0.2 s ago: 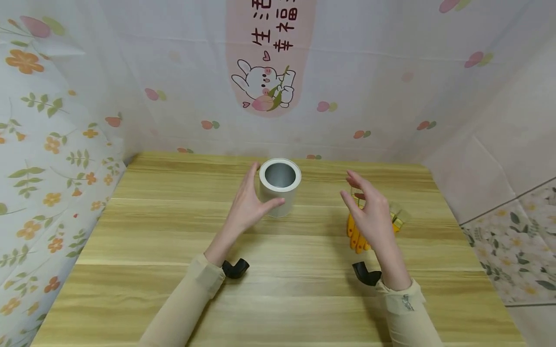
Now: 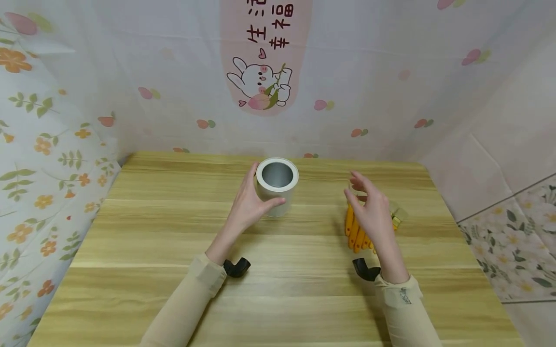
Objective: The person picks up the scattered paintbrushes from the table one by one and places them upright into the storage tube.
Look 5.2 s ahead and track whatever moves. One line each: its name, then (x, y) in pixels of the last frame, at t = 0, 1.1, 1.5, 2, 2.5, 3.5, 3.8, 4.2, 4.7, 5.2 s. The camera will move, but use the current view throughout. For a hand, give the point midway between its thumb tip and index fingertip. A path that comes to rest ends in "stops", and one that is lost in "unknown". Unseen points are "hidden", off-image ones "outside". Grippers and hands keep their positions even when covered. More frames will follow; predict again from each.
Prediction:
white cylindrical storage tube: (276, 187) (277, 199) (279, 207) (283, 213) (285, 223) (292, 232) stops
orange-handled paintbrush: (349, 216) (346, 207) (343, 207) (345, 201) (359, 182) (321, 198) (297, 217) (295, 222) stops
left hand: (274, 180) (277, 192) (280, 199) (283, 204) (284, 216) (291, 225) stops
right hand: (352, 180) (352, 201) (347, 203) (350, 198) (361, 180) (326, 197) (316, 203) (330, 193) (363, 179) (366, 193)

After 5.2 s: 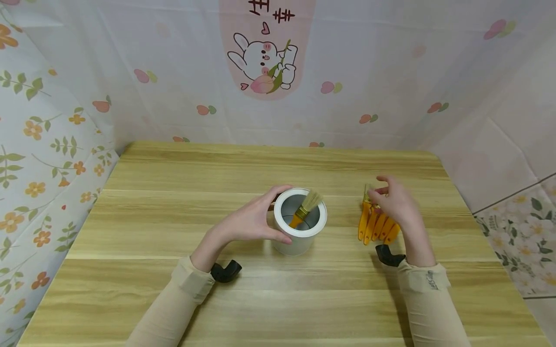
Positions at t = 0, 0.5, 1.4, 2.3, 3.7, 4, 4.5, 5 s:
orange-handled paintbrush: (366, 212) (362, 211) (352, 212) (373, 174) (316, 207) (307, 214) stops
right hand: (376, 183) (367, 191) (353, 199) (378, 172) (326, 199) (335, 192) (374, 169) (385, 175)

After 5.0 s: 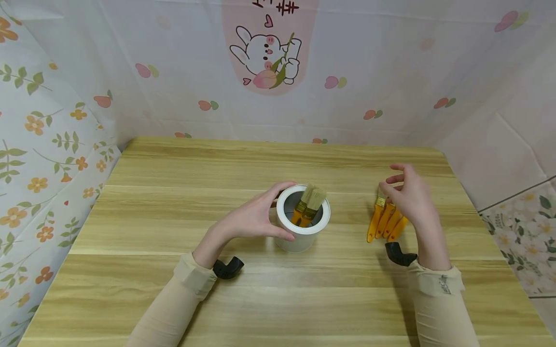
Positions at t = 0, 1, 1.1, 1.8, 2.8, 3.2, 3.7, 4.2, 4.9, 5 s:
orange-handled paintbrush: (378, 213) (373, 214) (371, 212) (367, 202) (387, 174) (351, 187) (326, 203) (292, 211) stops
right hand: (389, 172) (379, 201) (377, 201) (372, 190) (395, 169) (358, 184) (337, 202) (330, 206) (384, 166) (392, 163)

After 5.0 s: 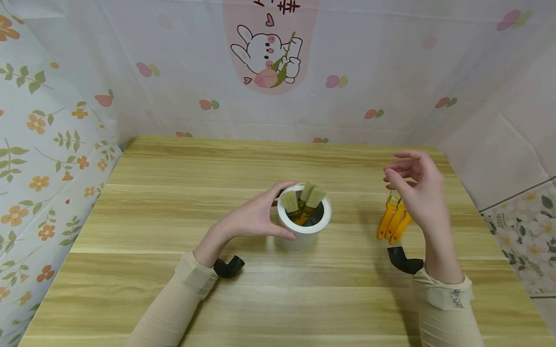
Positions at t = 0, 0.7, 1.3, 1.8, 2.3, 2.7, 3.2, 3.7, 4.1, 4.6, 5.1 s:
orange-handled paintbrush: (389, 213) (389, 213) (387, 211) (382, 206) (374, 202) (378, 176) (389, 159) (350, 178) (329, 195) (307, 206) (307, 206)
right hand: (394, 162) (407, 179) (400, 188) (388, 197) (382, 191) (382, 175) (386, 164) (353, 184) (336, 193) (336, 195) (376, 171)

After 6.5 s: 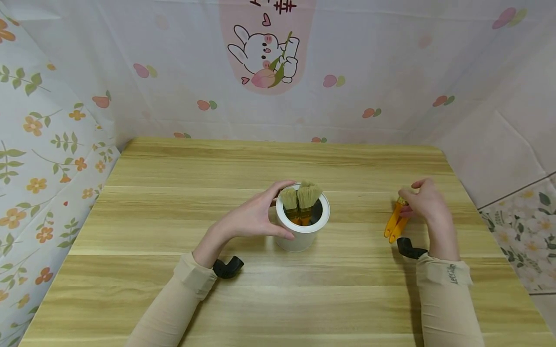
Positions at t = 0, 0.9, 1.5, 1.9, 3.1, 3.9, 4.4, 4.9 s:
orange-handled paintbrush: (396, 213) (383, 206) (388, 171) (393, 163) (305, 212) stops
right hand: (412, 188) (390, 196) (393, 166) (401, 160) (331, 203) (387, 164) (414, 173) (425, 199)

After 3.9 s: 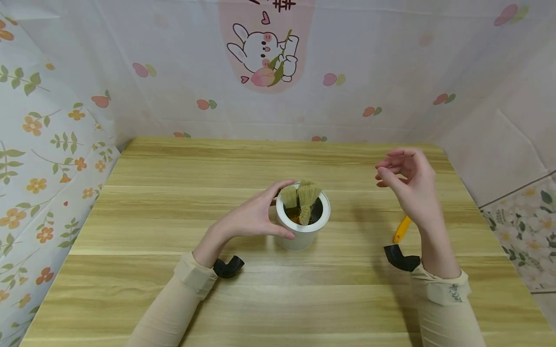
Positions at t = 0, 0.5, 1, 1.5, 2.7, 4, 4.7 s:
orange-handled paintbrush: (404, 225) (404, 225) (408, 218) (398, 213) (392, 165) (317, 209) (318, 204)
right hand: (387, 163) (415, 172) (426, 198) (407, 201) (402, 161) (336, 196) (341, 188)

